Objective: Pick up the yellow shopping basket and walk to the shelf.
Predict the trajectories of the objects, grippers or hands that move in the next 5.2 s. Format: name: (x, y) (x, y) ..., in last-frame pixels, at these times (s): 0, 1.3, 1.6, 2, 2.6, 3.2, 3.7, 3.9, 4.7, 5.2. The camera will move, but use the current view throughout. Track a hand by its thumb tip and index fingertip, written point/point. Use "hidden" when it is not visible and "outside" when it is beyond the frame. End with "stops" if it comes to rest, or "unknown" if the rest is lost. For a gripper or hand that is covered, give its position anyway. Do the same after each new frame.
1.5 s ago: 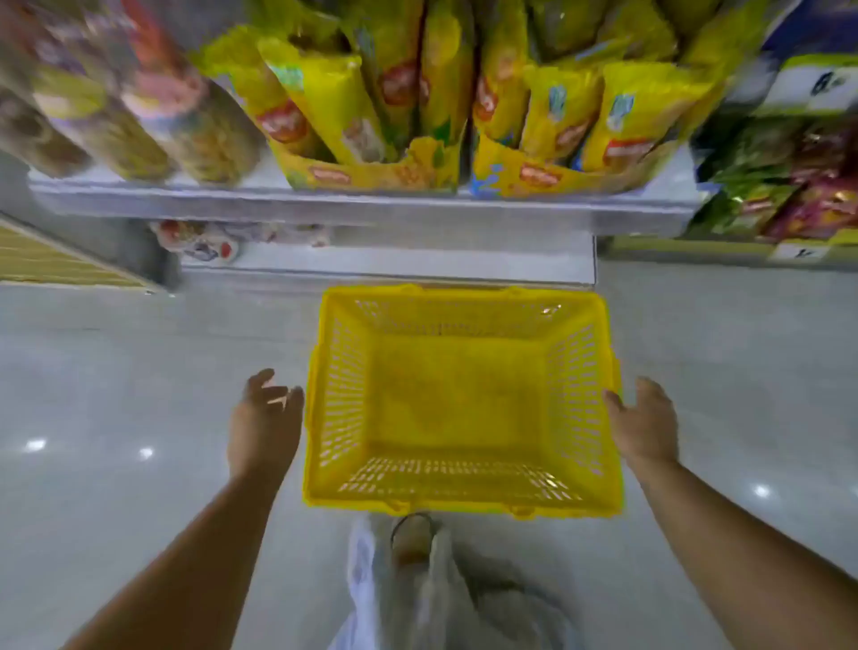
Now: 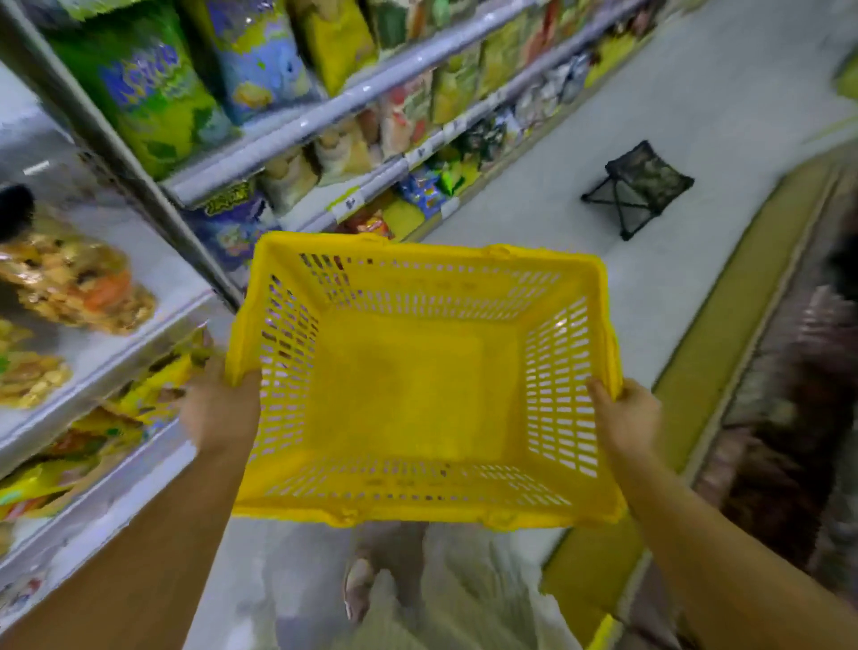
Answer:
yellow shopping basket: (424, 386) (743, 96) (797, 70) (823, 40) outside outside outside outside (762, 190) (732, 223)
left hand: (252, 367)/(232, 372) (660, 24)/(657, 28) outside/(704, 7) outside outside outside outside outside (786, 155)/(787, 154) (752, 187)/(752, 185)
right hand: (591, 378)/(598, 401) outside outside outside outside outside outside outside (749, 217)/(740, 217) (714, 250)/(705, 253)

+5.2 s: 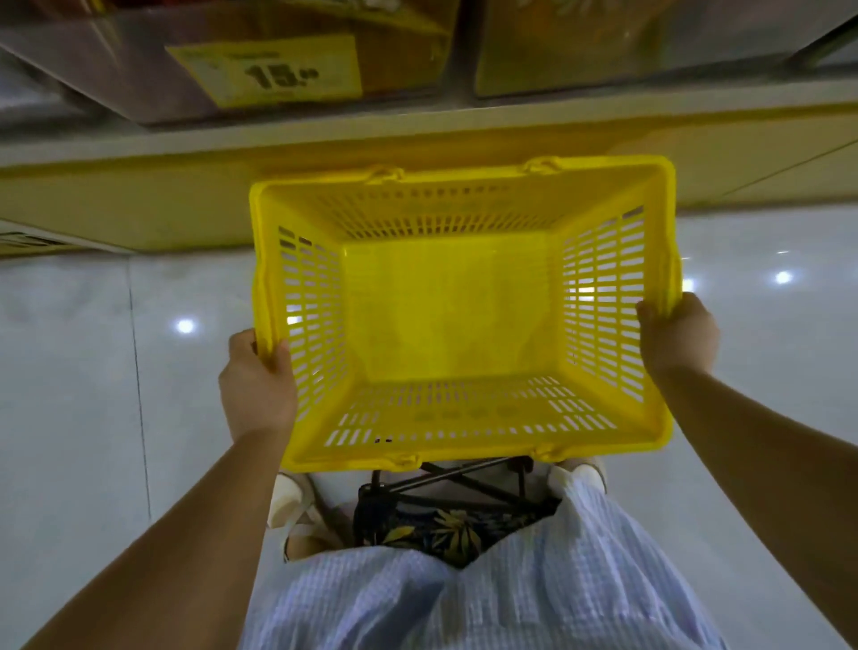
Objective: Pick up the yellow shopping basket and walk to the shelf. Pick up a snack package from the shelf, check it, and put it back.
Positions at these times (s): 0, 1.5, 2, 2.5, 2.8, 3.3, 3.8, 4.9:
yellow shopping basket: (463, 311) (456, 346) (474, 323) stops
left hand: (278, 343)/(260, 344) (313, 271)/(308, 241) unknown
right hand: (646, 304)/(667, 317) (623, 275)/(642, 239) unknown

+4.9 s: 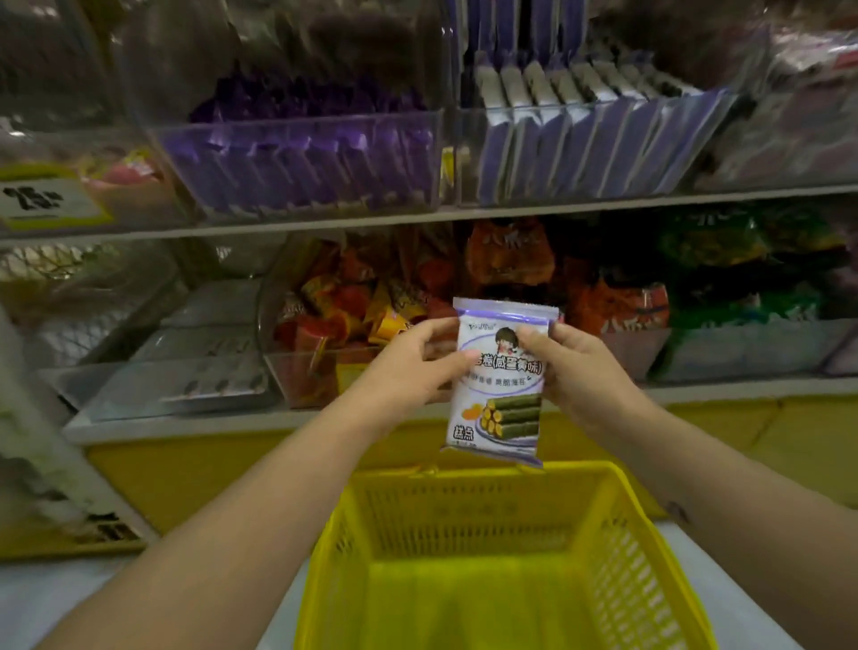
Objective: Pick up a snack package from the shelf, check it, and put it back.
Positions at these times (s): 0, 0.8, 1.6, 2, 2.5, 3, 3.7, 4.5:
white and purple seaweed roll packet: (500, 382) (512, 412) (495, 385) (540, 331) (546, 323) (480, 313) (517, 369) (537, 335)
left hand: (480, 354)/(477, 325) (485, 357)/(494, 366) (455, 320)/(474, 327) (503, 383)/(513, 353) (481, 371)/(506, 324) (513, 345)/(506, 307) (490, 333)/(496, 317) (497, 393)/(509, 343)
right hand: (515, 331)/(500, 329) (532, 353)/(506, 367) (506, 381)/(484, 390) (560, 319)/(521, 332) (564, 312)/(530, 316) (539, 317)/(495, 308) (535, 324)/(528, 304) (561, 320)/(528, 320)

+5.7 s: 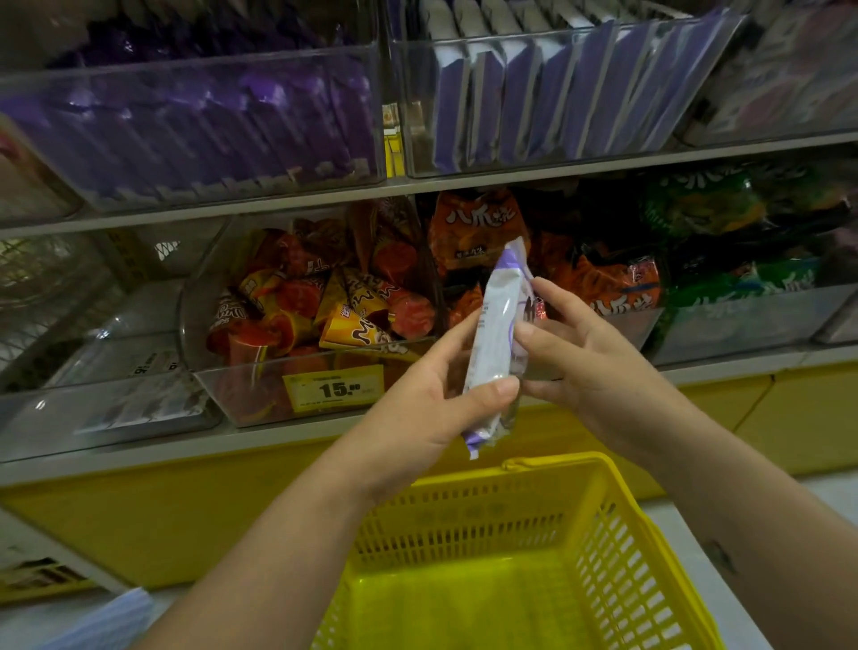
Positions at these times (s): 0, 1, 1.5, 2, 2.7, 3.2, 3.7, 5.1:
white and purple seaweed roll packet: (497, 348) (507, 391) (526, 313) outside outside outside (417, 32) (429, 88)
white and purple seaweed roll packet: (449, 97) (449, 97) (449, 97) (449, 97) (449, 97) (449, 97) (449, 97) (462, 30)
left hand: (514, 384)/(502, 306) (475, 378)/(483, 334) (553, 326)/(548, 279) outside outside outside outside (419, 14)/(404, 60)
right hand: (515, 331)/(521, 275) (508, 358)/(473, 326) (527, 255)/(509, 225) outside outside outside (397, 8)/outside outside

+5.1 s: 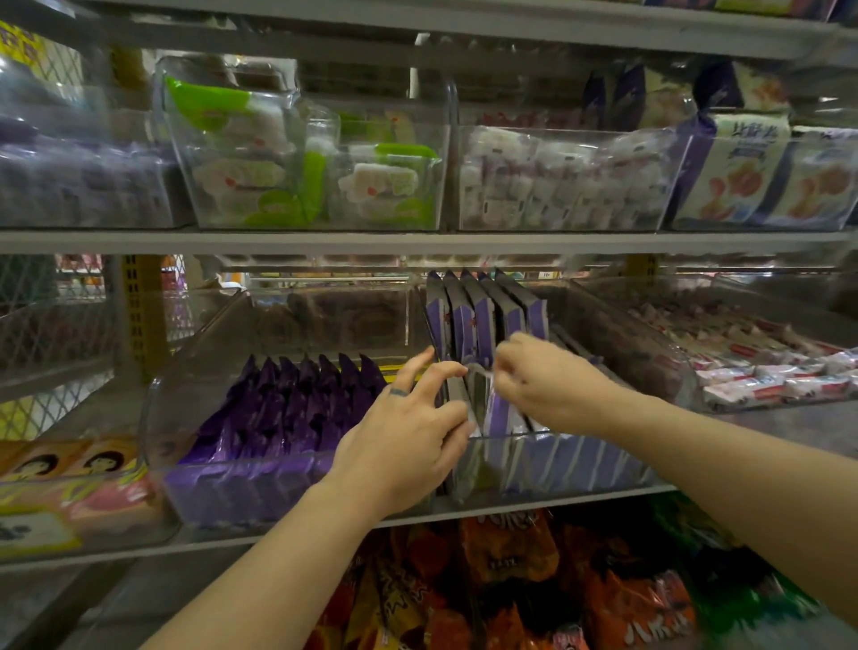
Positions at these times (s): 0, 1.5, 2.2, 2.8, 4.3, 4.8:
white and purple seaweed roll packet: (497, 415) outside outside outside outside outside
left hand: (472, 417)/(456, 430) outside outside outside outside outside
right hand: (487, 370)/(497, 384) outside outside outside outside/(479, 648) outside

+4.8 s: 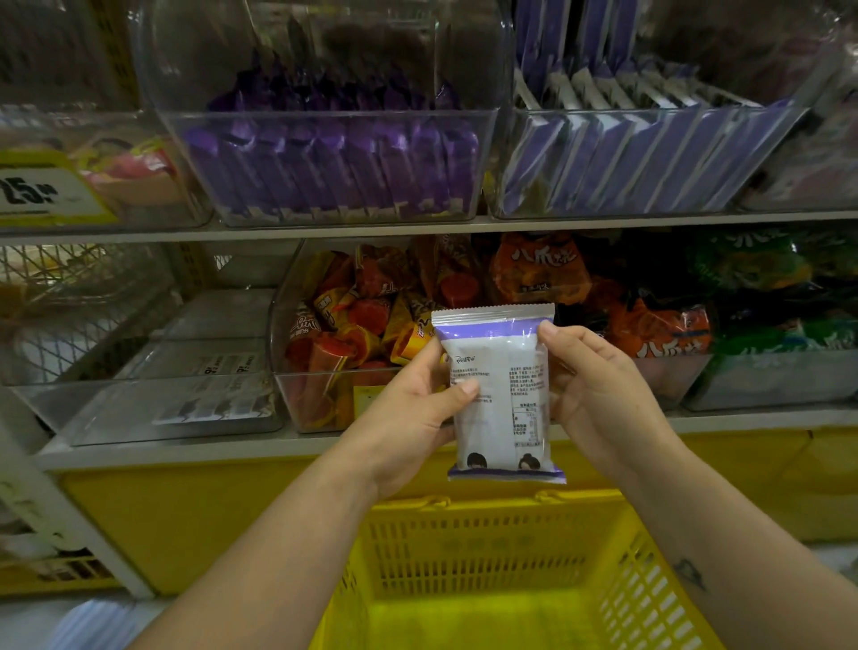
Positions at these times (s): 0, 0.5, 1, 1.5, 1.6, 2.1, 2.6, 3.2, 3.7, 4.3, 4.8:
white and purple seaweed roll packet: (499, 394) (495, 391) (456, 332) (459, 337) (458, 337) (497, 308) (473, 326) (494, 306) (639, 74) outside (563, 47)
left hand: (481, 381)/(490, 330) (466, 364)/(475, 315) (425, 320)/(411, 287) (454, 318)/(424, 290) (462, 320)/(423, 288) (494, 355)/(464, 292) (446, 344)/(446, 304) (478, 340)/(462, 259) (606, 48)/(584, 4) (555, 83)/(573, 97) (535, 97)/(528, 120)
right hand: (545, 334)/(531, 349) (547, 305)/(534, 325) (506, 398)/(476, 349) (494, 416)/(474, 354) (504, 382)/(475, 350) (516, 334)/(503, 318) (484, 365)/(488, 349) (521, 328)/(506, 291) (595, 178)/(619, 35) outside (521, 53)/outside

